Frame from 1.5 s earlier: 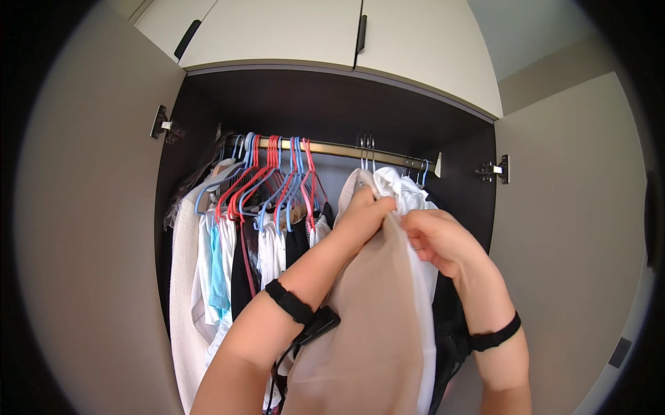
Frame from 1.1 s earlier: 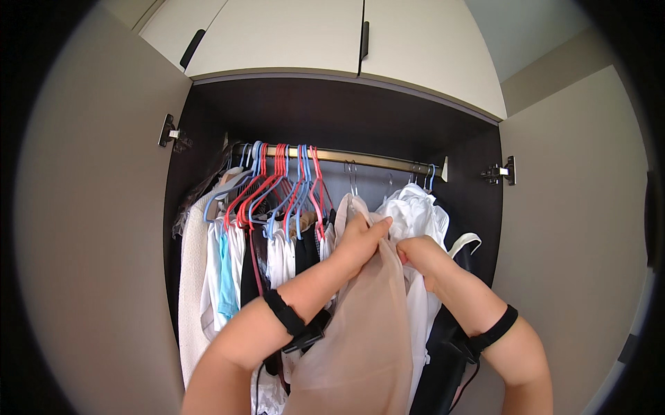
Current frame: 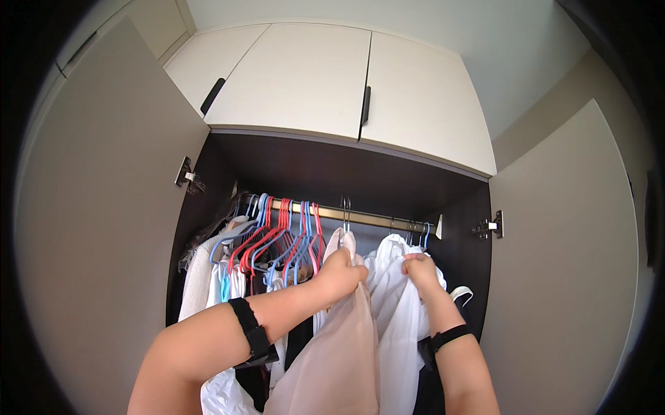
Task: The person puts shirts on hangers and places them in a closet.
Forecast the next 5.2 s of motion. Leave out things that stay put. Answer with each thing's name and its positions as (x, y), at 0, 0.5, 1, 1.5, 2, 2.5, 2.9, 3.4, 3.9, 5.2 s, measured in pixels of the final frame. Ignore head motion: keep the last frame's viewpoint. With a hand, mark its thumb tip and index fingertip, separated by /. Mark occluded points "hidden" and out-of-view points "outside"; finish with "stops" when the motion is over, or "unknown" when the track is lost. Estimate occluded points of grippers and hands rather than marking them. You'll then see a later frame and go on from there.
sheer beige shirt on hanger: (338, 348) (348, 357) (354, 350) (357, 341) (330, 338) (347, 346) (371, 345) (374, 330) (356, 341) (352, 353)
white shirt on hanger: (397, 311) (409, 302) stops
pink floral shirt on hanger: hidden hidden (400, 318) (406, 314) (382, 315) stops
left hand: (362, 272)/(357, 265) (381, 268)/(373, 265) (387, 257)/(384, 253) (381, 246)/(378, 242) (352, 258)/(348, 253) (372, 255)/(366, 254) (379, 257)/(369, 257) (300, 323)/(303, 312) (312, 340)/(319, 327) (315, 273)/(308, 244)
right hand: (403, 266)/(403, 259) (380, 279)/(370, 291) (402, 277)/(399, 276) (396, 246)/(398, 248) (384, 244)/(385, 248) (385, 255)/(389, 256) (396, 266)/(390, 267) (400, 234)/(395, 235) (365, 270)/(370, 256) (371, 346)/(373, 331)

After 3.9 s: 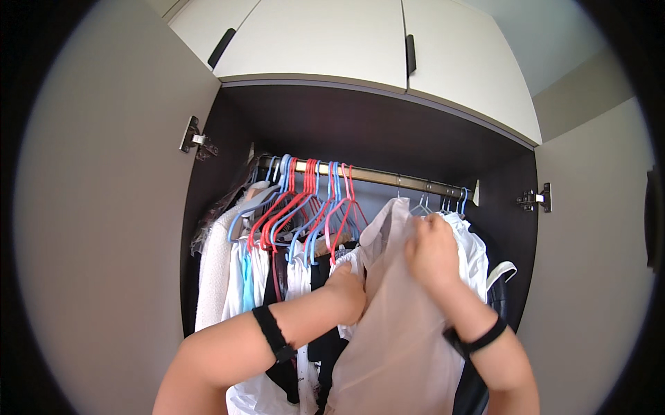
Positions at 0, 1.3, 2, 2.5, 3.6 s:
sheer beige shirt on hanger: (400, 322) (392, 332) (392, 332) (392, 332) (435, 363)
pink hangers with white and striped clothes: (348, 257) (348, 257) (361, 277) (379, 280) (415, 295)
left hand: (350, 320)/(356, 304) (366, 249)/(358, 214) (357, 234)/(351, 228) (397, 237)/(396, 237) (426, 385)/(410, 362)
right hand: (411, 241)/(416, 225) (419, 328)/(422, 312) (436, 331)/(439, 318) (451, 330)/(455, 317) outside/(402, 414)

